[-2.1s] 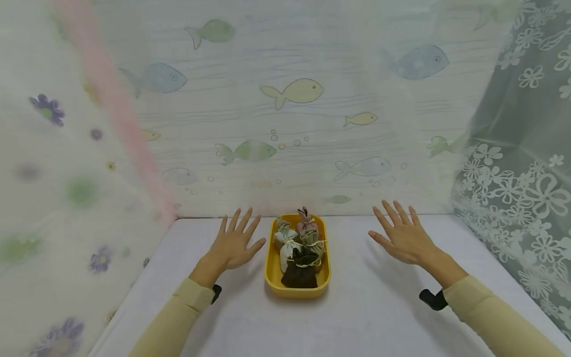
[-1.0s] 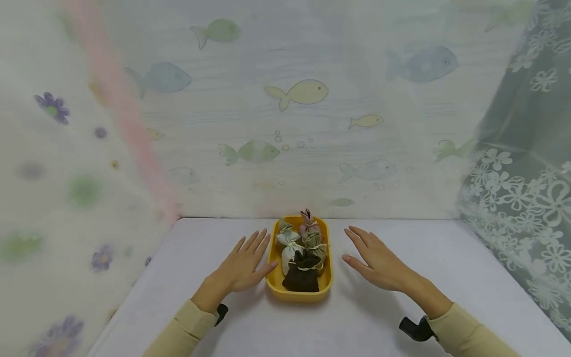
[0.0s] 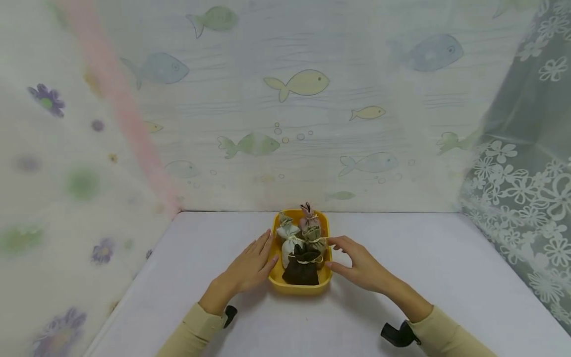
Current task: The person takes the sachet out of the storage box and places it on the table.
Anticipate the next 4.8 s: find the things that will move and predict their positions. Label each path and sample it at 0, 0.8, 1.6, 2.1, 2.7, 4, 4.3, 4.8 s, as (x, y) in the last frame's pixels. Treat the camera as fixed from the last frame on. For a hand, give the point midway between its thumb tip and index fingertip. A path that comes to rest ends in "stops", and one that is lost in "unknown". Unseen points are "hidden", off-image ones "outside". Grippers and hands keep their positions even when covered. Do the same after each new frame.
dark brown sachet: (302, 269) (301, 269) (301, 270) (302, 269) (306, 265) (358, 238) (364, 233) (369, 226)
right hand: (322, 251) (304, 258) (298, 260) (297, 261) (303, 255) (357, 231) (364, 227) (369, 220)

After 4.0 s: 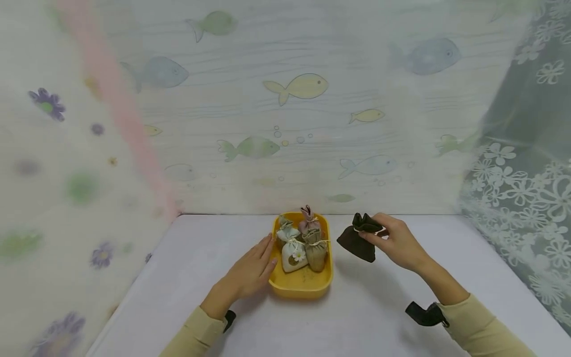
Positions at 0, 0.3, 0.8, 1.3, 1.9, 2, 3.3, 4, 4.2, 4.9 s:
dark brown sachet: (359, 240) (365, 236) (370, 229) stops
right hand: (357, 233) (365, 229) (370, 222) (371, 218) (370, 221) (369, 222) (388, 226) (373, 231) (367, 234) (346, 241)

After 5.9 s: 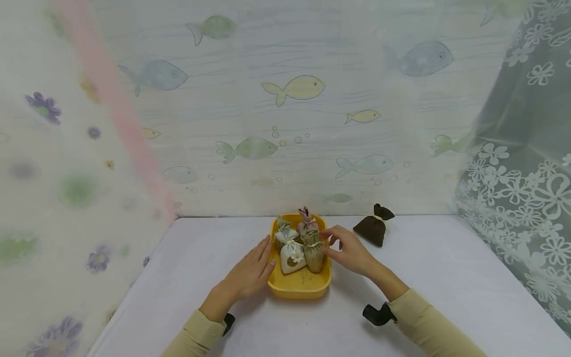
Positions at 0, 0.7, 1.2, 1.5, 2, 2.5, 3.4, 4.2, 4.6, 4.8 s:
olive burlap sachet: (313, 254) (313, 254) (314, 253) (314, 253) (313, 248) (317, 245) (343, 235) (347, 230) stops
right hand: (317, 243) (309, 244) (309, 246) (310, 245) (312, 242) (316, 239) (343, 230) (348, 223) stops

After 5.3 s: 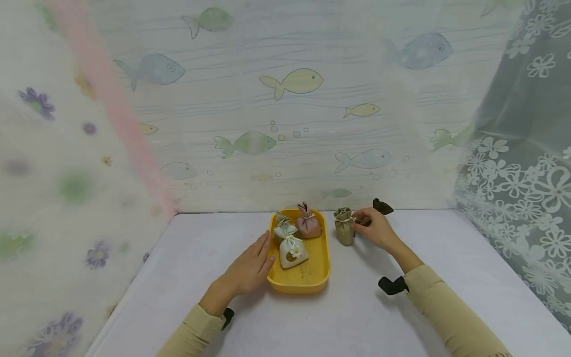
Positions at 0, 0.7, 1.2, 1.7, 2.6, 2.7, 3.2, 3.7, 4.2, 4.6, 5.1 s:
right hand: (350, 221) (355, 224) (356, 227) (342, 233) (312, 237) (309, 238) (297, 240) (291, 239) stops

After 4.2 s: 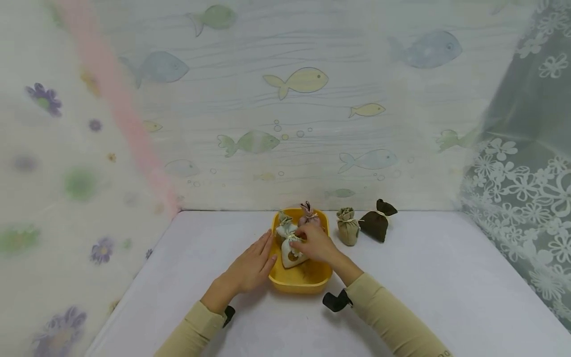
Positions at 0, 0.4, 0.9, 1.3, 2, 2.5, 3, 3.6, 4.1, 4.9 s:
white embroidered sachet: (293, 249) (293, 250) (293, 248) (297, 244) (310, 238) (321, 238) (333, 240) (352, 240) (369, 242) (380, 242)
right hand: (289, 239) (291, 242) (293, 240) (298, 236) (311, 232) (324, 232) (334, 234) (354, 235) (371, 234) (380, 237)

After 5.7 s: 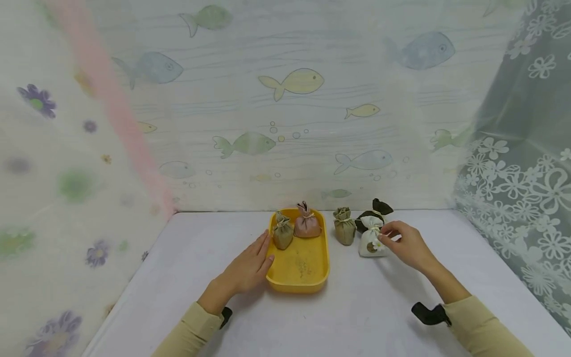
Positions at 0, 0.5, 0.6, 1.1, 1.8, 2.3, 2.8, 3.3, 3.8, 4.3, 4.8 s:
olive burlap sachet: (283, 233) (283, 233) (283, 233) (283, 233) (282, 234) (281, 234) (282, 238) (281, 232) (293, 236) (313, 239) (340, 244)
right hand: (377, 234) (355, 233) (350, 232) (316, 223) (282, 220) (278, 225) (277, 229) (278, 224) (291, 224) (311, 231) (338, 233)

